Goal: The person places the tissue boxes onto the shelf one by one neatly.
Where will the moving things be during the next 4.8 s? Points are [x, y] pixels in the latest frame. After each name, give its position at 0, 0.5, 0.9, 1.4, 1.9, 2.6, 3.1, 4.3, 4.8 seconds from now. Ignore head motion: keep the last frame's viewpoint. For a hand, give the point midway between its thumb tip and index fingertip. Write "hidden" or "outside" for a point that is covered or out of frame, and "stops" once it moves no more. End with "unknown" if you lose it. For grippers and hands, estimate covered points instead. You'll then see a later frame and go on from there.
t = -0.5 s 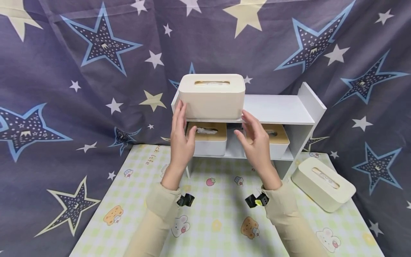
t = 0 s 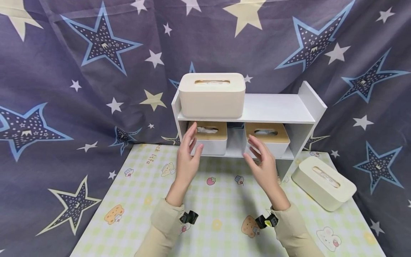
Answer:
cream rounded tissue box: [324, 183] [324, 183] [324, 183] [324, 183] [324, 183] [324, 181] [320, 185] [302, 203] [296, 200]
left hand: [195, 134] [220, 154] [232, 165] [237, 173] [237, 178] [247, 184] [260, 186] [271, 197] [262, 192]
right hand: [240, 145] [260, 163] [285, 173] [323, 183] [340, 189] [338, 190] [338, 195] [321, 212] [313, 207]

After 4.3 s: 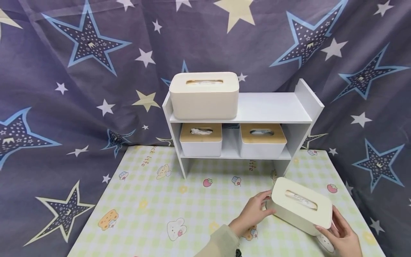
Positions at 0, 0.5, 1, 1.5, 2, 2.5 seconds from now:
cream rounded tissue box: [300, 206] [292, 203] [297, 182] [299, 136] [285, 115] [284, 103]
left hand: [268, 199] [259, 194] [256, 180] [253, 151] [249, 132] [252, 124]
right hand: [319, 213] [311, 208] [322, 192] [331, 141] [317, 110] [314, 100]

